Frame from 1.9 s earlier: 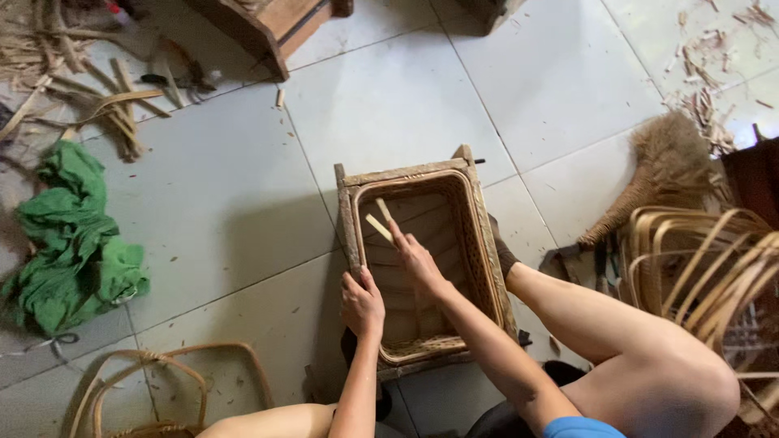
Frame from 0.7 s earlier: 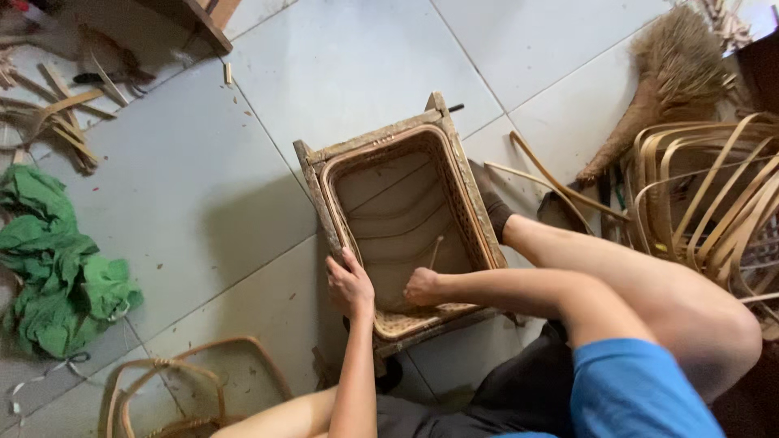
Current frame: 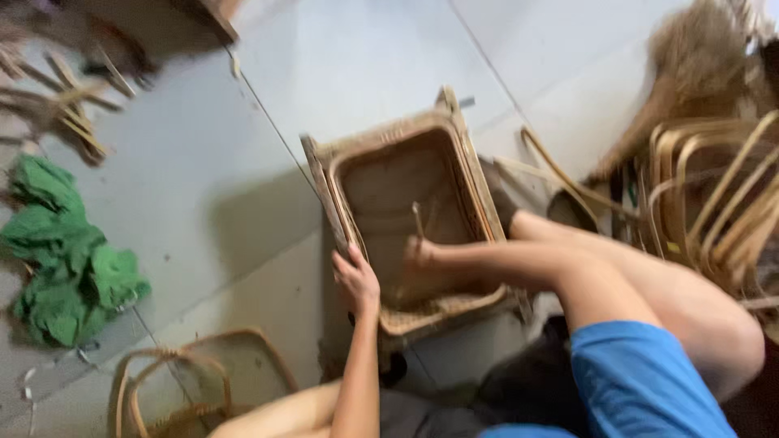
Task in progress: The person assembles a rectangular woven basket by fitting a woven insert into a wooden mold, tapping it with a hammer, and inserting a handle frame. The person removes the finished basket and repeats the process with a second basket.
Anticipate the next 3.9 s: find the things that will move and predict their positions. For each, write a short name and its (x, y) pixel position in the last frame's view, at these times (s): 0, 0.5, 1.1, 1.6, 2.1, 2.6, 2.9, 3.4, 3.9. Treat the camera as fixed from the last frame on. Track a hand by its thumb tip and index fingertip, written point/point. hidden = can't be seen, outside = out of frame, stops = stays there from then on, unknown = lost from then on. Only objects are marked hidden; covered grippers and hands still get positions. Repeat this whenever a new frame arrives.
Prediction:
wooden mold with woven basket: (408, 225) (411, 234) (427, 234) (418, 251) (425, 253) (425, 253) (425, 253) (359, 226) (386, 249)
second bunch of bamboo strips: (417, 231) (405, 210) (427, 205) (562, 202) stops
rectangular bamboo hoop: (410, 229) (410, 229) (410, 229) (423, 254) (421, 251) (443, 259) (502, 243) (581, 118) (581, 118)
dark metal socket wrench: hidden hidden (556, 320) (556, 320) (556, 320) (556, 320) (556, 320) (556, 320) (537, 295)
left hand: (352, 252)/(335, 257) (352, 255)/(334, 260) (416, 252)/(389, 231) (517, 302)/(476, 316) (491, 288)/(472, 294) (414, 256)/(386, 245) (371, 213)/(382, 201) (432, 320)/(430, 311) (436, 330)/(436, 307)
right hand: (408, 265)/(410, 260) (400, 242)/(400, 233) (466, 203)/(456, 198) (457, 242)/(455, 233) (462, 262)/(457, 255) (492, 337)/(505, 318) (534, 339)/(520, 320) (538, 228)/(540, 219) (517, 285)/(525, 268)

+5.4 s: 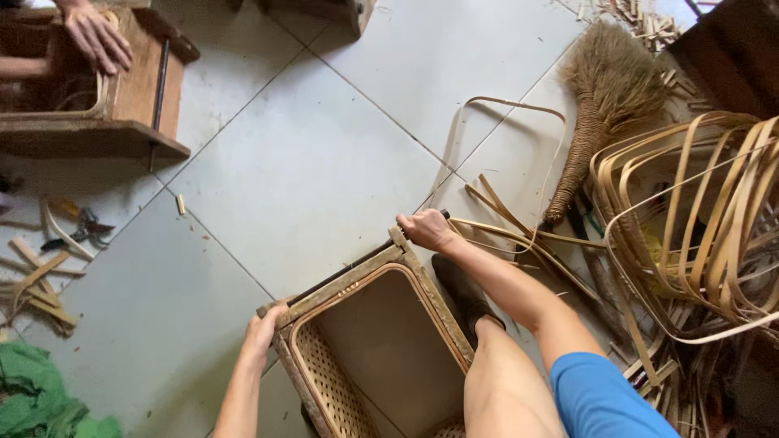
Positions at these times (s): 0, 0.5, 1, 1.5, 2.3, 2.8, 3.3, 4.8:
wooden mold with woven basket: (377, 353) (375, 359) (380, 371) (396, 379) (386, 376) (377, 367) (374, 365) (364, 363)
dark metal socket wrench: (436, 218) (416, 228) (418, 228) (409, 241) (412, 242) (424, 232) (423, 231) (439, 227)
left hand: (283, 310)/(288, 311) (279, 326)/(284, 329) (275, 329)/(283, 331) (278, 329)/(283, 341) (276, 324)/(274, 334) (269, 330)/(261, 327) (270, 328)/(256, 327) (267, 325)/(247, 319)
right hand: (408, 228)/(408, 225) (399, 238)/(403, 236) (395, 249)/(392, 245) (400, 259)/(390, 237) (409, 252)/(392, 236) (399, 256)/(385, 239) (401, 254)/(385, 234) (393, 236)/(386, 225)

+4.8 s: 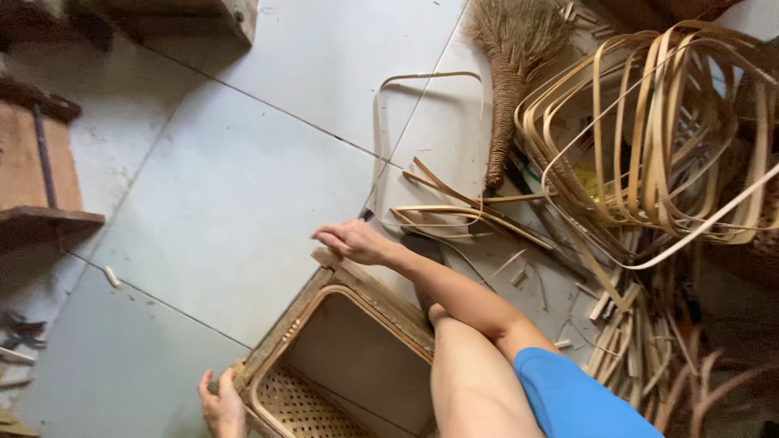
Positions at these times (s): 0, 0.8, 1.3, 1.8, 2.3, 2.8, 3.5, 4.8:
wooden mold with woven basket: (347, 365) (344, 368) (342, 367) (350, 366) (348, 373) (356, 374) (350, 379) (225, 325)
dark metal socket wrench: (363, 219) (362, 220) (354, 215) (356, 215) (323, 214) (310, 260) (360, 302) (398, 286)
left hand: (230, 370)/(209, 371) (227, 370)/(210, 369) (227, 371)/(208, 372) (227, 370)/(208, 377) (222, 373)/(221, 367) (223, 373)/(224, 369) (312, 434)/(291, 424) outside
right hand: (325, 239)/(315, 229) (321, 239)/(316, 236) (323, 241)/(314, 236) (327, 241)/(315, 229) (292, 244)/(298, 253) (268, 314)/(239, 322) (367, 312)/(348, 281) (401, 305)/(396, 299)

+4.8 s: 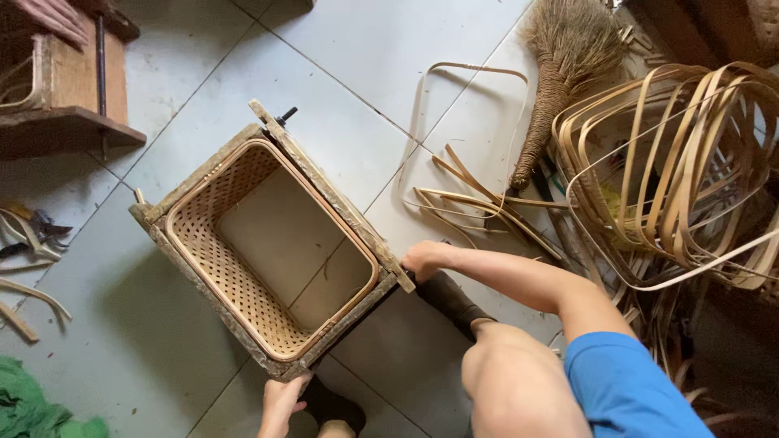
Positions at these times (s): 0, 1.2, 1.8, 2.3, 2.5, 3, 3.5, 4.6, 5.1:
wooden mold with woven basket: (270, 243) (280, 245) (282, 245) (283, 239) (283, 239) (280, 240) (283, 237) (288, 247) (283, 239)
dark metal socket wrench: (428, 255) (451, 255) (453, 255) (451, 247) (451, 246) (488, 253) stops
dark-bladed knife: (545, 195) (545, 195) (545, 195) (545, 195) (545, 195) (545, 195) hidden hidden (593, 238)
left hand: (307, 375)/(302, 371) (309, 374)/(295, 373) (311, 372)/(295, 367) (310, 372)/(298, 377) (311, 371)/(297, 370) (313, 370)/(299, 369) (311, 366)/(303, 360) (318, 376)/(312, 359) (283, 359)/(285, 351)
right hand: (425, 277)/(423, 271) (418, 266)/(409, 253) (415, 270)/(409, 257) (418, 269)/(410, 257) (420, 270)/(412, 259) (455, 266)/(428, 253) (431, 294)/(409, 258) (434, 298)/(429, 259) (581, 266)/(588, 249)

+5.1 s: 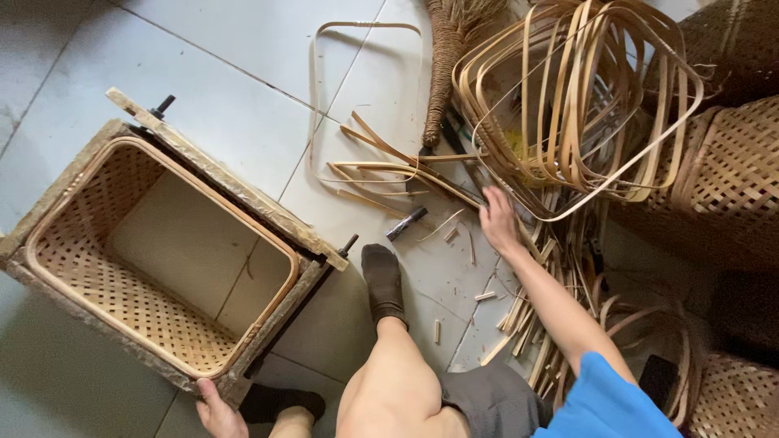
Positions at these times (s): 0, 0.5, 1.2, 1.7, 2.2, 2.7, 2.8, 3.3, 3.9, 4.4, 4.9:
wooden mold with woven basket: (168, 253) (195, 239) (158, 253) (152, 247) (145, 248) (146, 248) (146, 245) (142, 249) (146, 248) (139, 249) (135, 253)
dark-bladed knife: (477, 183) (472, 236) outside outside outside outside outside outside (117, 428) (139, 413) (151, 404)
left hand: (200, 383)/(205, 372) (223, 358)/(242, 354) (190, 365)/(186, 343) (189, 357)/(185, 342) (186, 360)/(185, 343) (191, 356)/(188, 336) (192, 354)/(190, 334) (190, 355)/(192, 336) (191, 357)/(193, 338) (196, 358)/(184, 341) (193, 364)/(185, 342)
right hand: (483, 210)/(486, 192) (476, 245)/(483, 231) (58, 314)/(45, 282) (25, 304)/(31, 275) (25, 310)/(60, 282) (143, 402)/(154, 365) (148, 399)/(158, 361) (181, 405)/(164, 373) (207, 374)/(184, 363) (227, 356)/(198, 358) (232, 345)/(215, 344)

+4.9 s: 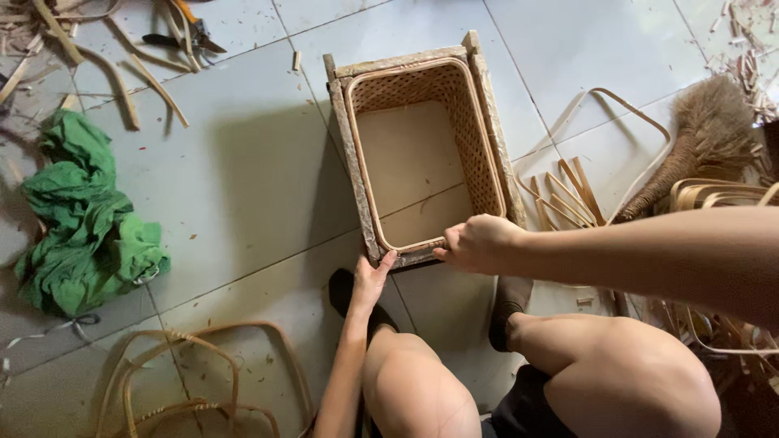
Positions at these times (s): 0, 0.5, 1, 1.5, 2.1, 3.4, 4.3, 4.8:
dark-bladed knife: (428, 251) (508, 226) (528, 225) (526, 226) (518, 229) (435, 248) (379, 122) (363, 119)
left hand: (393, 251)/(382, 233) (392, 251)/(379, 236) (393, 252)/(378, 236) (392, 252)/(376, 237) (390, 253)/(379, 239) (392, 254)/(381, 240) (397, 255)/(385, 254) (398, 251)/(386, 259)
right hand: (464, 257)/(439, 248) (528, 233)/(510, 225) (560, 229)/(534, 218) (562, 228)/(532, 223) (570, 218)/(530, 220) (478, 255)/(461, 232) (395, 139)/(392, 125) (373, 130)/(369, 113)

